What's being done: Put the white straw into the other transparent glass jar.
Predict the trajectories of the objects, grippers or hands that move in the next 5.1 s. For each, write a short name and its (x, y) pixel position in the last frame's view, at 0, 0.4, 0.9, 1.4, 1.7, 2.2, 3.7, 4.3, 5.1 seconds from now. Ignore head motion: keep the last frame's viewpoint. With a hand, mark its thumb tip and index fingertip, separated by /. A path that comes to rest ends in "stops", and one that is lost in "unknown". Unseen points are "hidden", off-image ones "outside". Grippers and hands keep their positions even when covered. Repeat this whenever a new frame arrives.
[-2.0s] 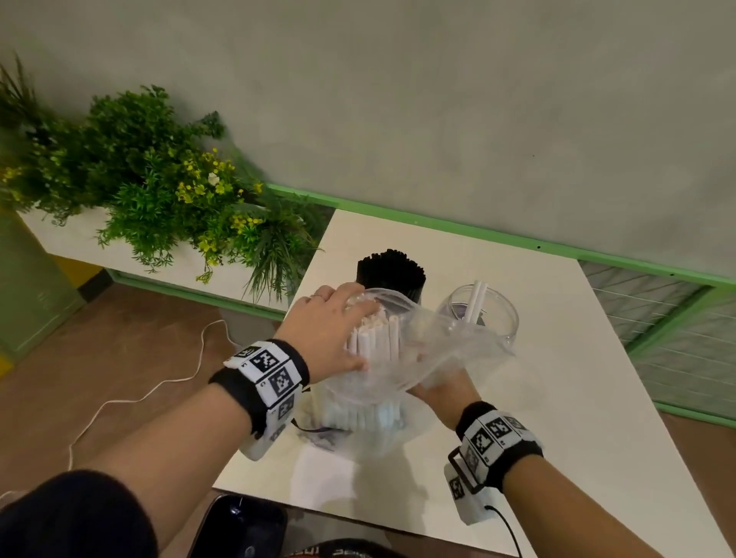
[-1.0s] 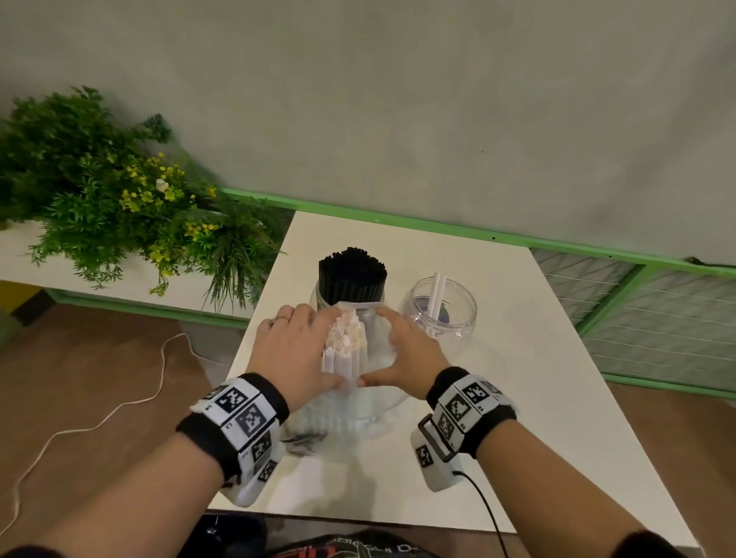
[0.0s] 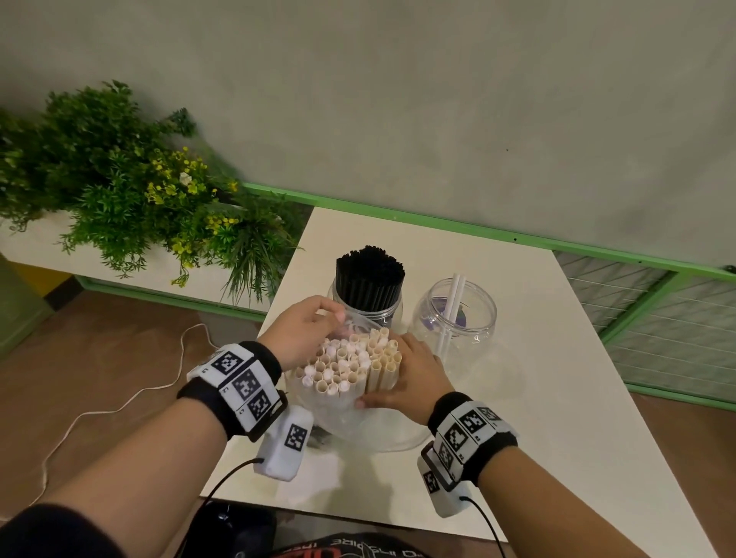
clear plastic bag: (359, 408) (345, 397) (341, 401) (353, 407) (358, 413) (365, 411) (376, 419) (374, 429) (362, 432)
large bundle of white straws: (351, 370) (353, 360) (345, 358) (351, 346) (359, 354) (364, 348) (376, 373) (373, 390) (375, 384)
left hand: (345, 313)/(346, 317) (298, 320)/(301, 321) (287, 351)/(297, 359) (329, 395)/(320, 351) (332, 397)/(307, 380) (371, 345)/(368, 295) (388, 352)/(396, 349) (392, 358)/(399, 356) (392, 369)/(407, 345)
right hand: (356, 402)/(372, 334) (358, 392)/(377, 336) (359, 391)/(387, 336) (361, 388)/(370, 363) (369, 397)/(383, 366) (369, 392)/(381, 359) (426, 425)/(401, 411) (393, 444)/(398, 384) (384, 451)/(401, 377)

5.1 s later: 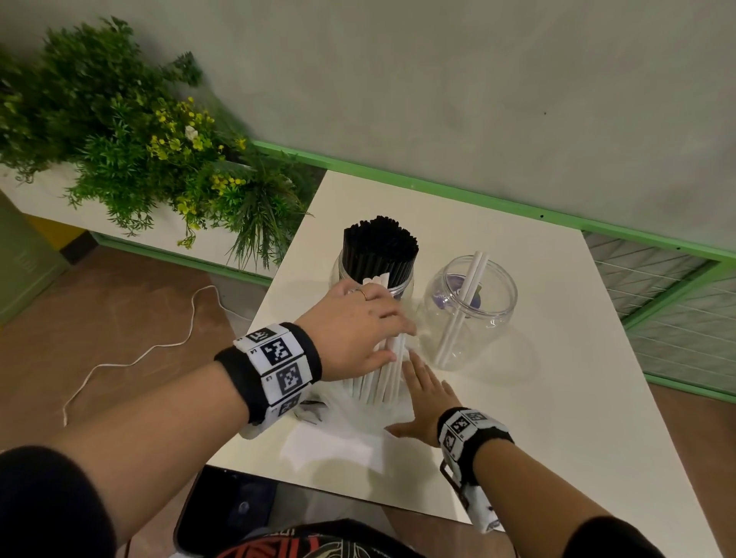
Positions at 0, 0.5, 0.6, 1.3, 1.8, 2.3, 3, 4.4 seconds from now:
large bundle of white straws: (377, 368) (380, 360) (376, 350) (380, 354) (382, 363) (372, 364) (368, 368) (376, 359)
handful of white straws: hidden hidden hidden hidden hidden (419, 336) (405, 353) (521, 248)
left hand: (397, 353)/(414, 329) (395, 346)/(406, 272) (393, 340)/(380, 252) (401, 336)/(397, 276) (400, 331)/(404, 308) (392, 321)/(392, 314) (394, 325)/(395, 324) (394, 314)/(390, 304)
right hand: (384, 432)/(407, 357) (379, 372)/(400, 312) (369, 373)/(382, 306) (367, 360)/(399, 308) (381, 350)/(391, 327) (402, 329)/(427, 288) (395, 327)/(392, 309) (564, 195)/(590, 155)

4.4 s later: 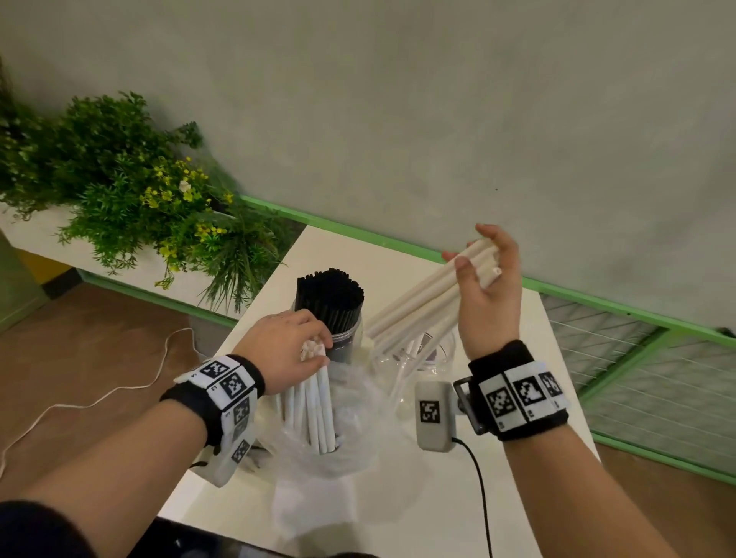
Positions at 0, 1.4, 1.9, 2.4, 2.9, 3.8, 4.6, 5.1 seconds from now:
large bundle of white straws: (308, 399) (312, 403) (311, 402) (314, 397) (300, 400) (295, 403) (293, 407) (299, 402)
handful of white straws: (431, 301) (421, 338) (415, 339) stops
handful of white straws: hidden hidden hidden hidden hidden (324, 392) (347, 373) (459, 287)
left hand: (327, 357)/(329, 348) (328, 360)/(329, 351) (328, 360)/(328, 351) (338, 366)/(333, 334) (301, 378)/(308, 323) (309, 359)/(306, 350) (308, 356)/(309, 351) (317, 356)/(315, 350)
right hand: (463, 259)/(475, 228) (434, 302)/(441, 289) (431, 301)/(430, 295) (333, 386)/(344, 331) (294, 395)/(306, 338) (320, 365)/(317, 331) (367, 331)/(366, 310) (498, 256)/(515, 237)

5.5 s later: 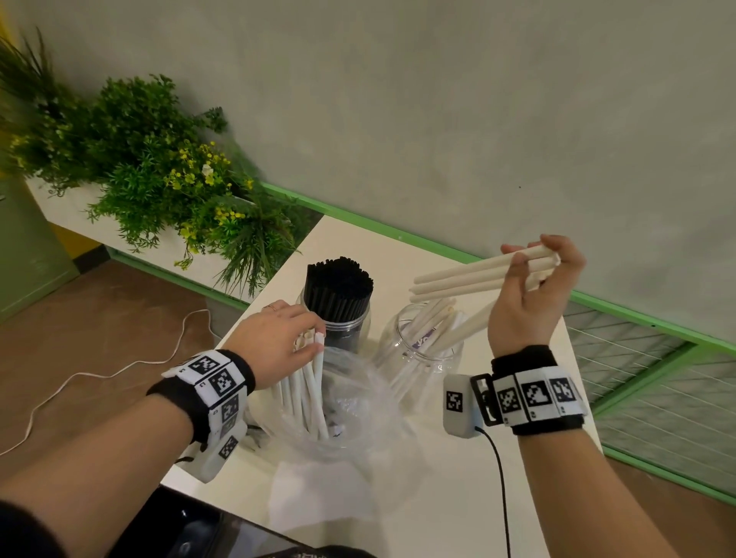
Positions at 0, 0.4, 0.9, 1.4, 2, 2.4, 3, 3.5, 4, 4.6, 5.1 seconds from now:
large bundle of white straws: (302, 388) (305, 387) (302, 387) (301, 386) (300, 384) (300, 385) (298, 385) (299, 384) (300, 382) (297, 383) (287, 388)
handful of white straws: (481, 282) (439, 317) (422, 338) (428, 335) (431, 332) hidden hidden hidden hidden hidden hidden
left hand: (321, 344)/(320, 339) (323, 345)/(322, 339) (318, 344)/(317, 339) (316, 344)/(316, 339) (313, 341)/(315, 336) (312, 342)/(314, 336) (312, 343)/(312, 339) (313, 341)/(314, 338) (312, 343)/(313, 334) (293, 358)/(299, 322) (299, 353)/(300, 337)
right hand: (525, 256)/(545, 238) (467, 281)/(467, 259) (438, 308)/(431, 295) (447, 300)/(445, 286) (456, 288)/(456, 280) (442, 301)/(445, 283) (424, 310)/(422, 289) (428, 296)/(430, 288) (352, 327)/(363, 291) (289, 364)/(299, 340) (300, 356)/(317, 330)

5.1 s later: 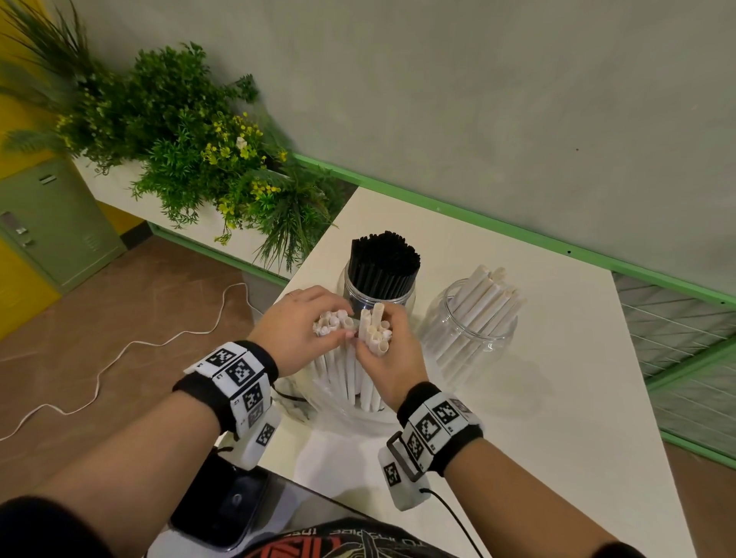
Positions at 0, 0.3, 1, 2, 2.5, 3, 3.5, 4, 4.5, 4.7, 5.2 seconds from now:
large bundle of white straws: (338, 366) (336, 367) (336, 367) (352, 364) (355, 362) (352, 363) (352, 360) stops
handful of white straws: (371, 351) (374, 356) (371, 367) (560, 282) (491, 301) (474, 316) (467, 313) hidden hidden hidden hidden
left hand: (350, 331)/(349, 315) (351, 329)/(345, 324) (352, 329)/(352, 326) (366, 326)/(364, 324) (368, 325)/(366, 323) (368, 323)/(364, 321) (365, 322)/(363, 323) stops
right hand: (350, 334)/(366, 307) (362, 327)/(382, 279) (371, 332)/(364, 311) (611, 244)/(642, 219) (529, 253)/(528, 230) (509, 289)/(495, 270) (481, 291)/(486, 255) (459, 285)/(467, 271) (477, 272)/(470, 256) (459, 291)/(456, 269) (465, 270)/(466, 253)

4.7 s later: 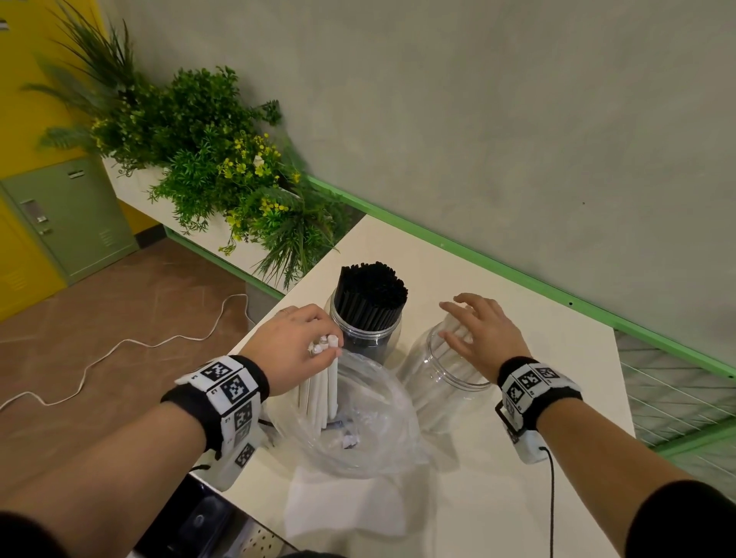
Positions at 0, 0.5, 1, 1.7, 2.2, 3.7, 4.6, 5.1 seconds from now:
large bundle of white straws: (319, 385) (317, 385) (316, 388) (311, 391) (305, 396) (315, 391) (311, 388) (309, 387)
handful of white straws: hidden hidden hidden hidden (334, 391) (510, 336) (445, 357) (451, 353)
left hand: (338, 348)/(339, 349) (334, 350)/(337, 350) (336, 352)/(339, 346) (324, 372)/(325, 321) (318, 363)/(324, 320) (330, 344)/(336, 347) (320, 343)/(327, 347) (317, 341)/(324, 344)
right hand: (443, 331)/(444, 309) (453, 311)/(456, 293) (462, 308)/(475, 282) (310, 378)/(316, 341) (313, 367)/(324, 340) (560, 289)/(587, 272) (449, 325)/(446, 297) (465, 305)/(461, 296)

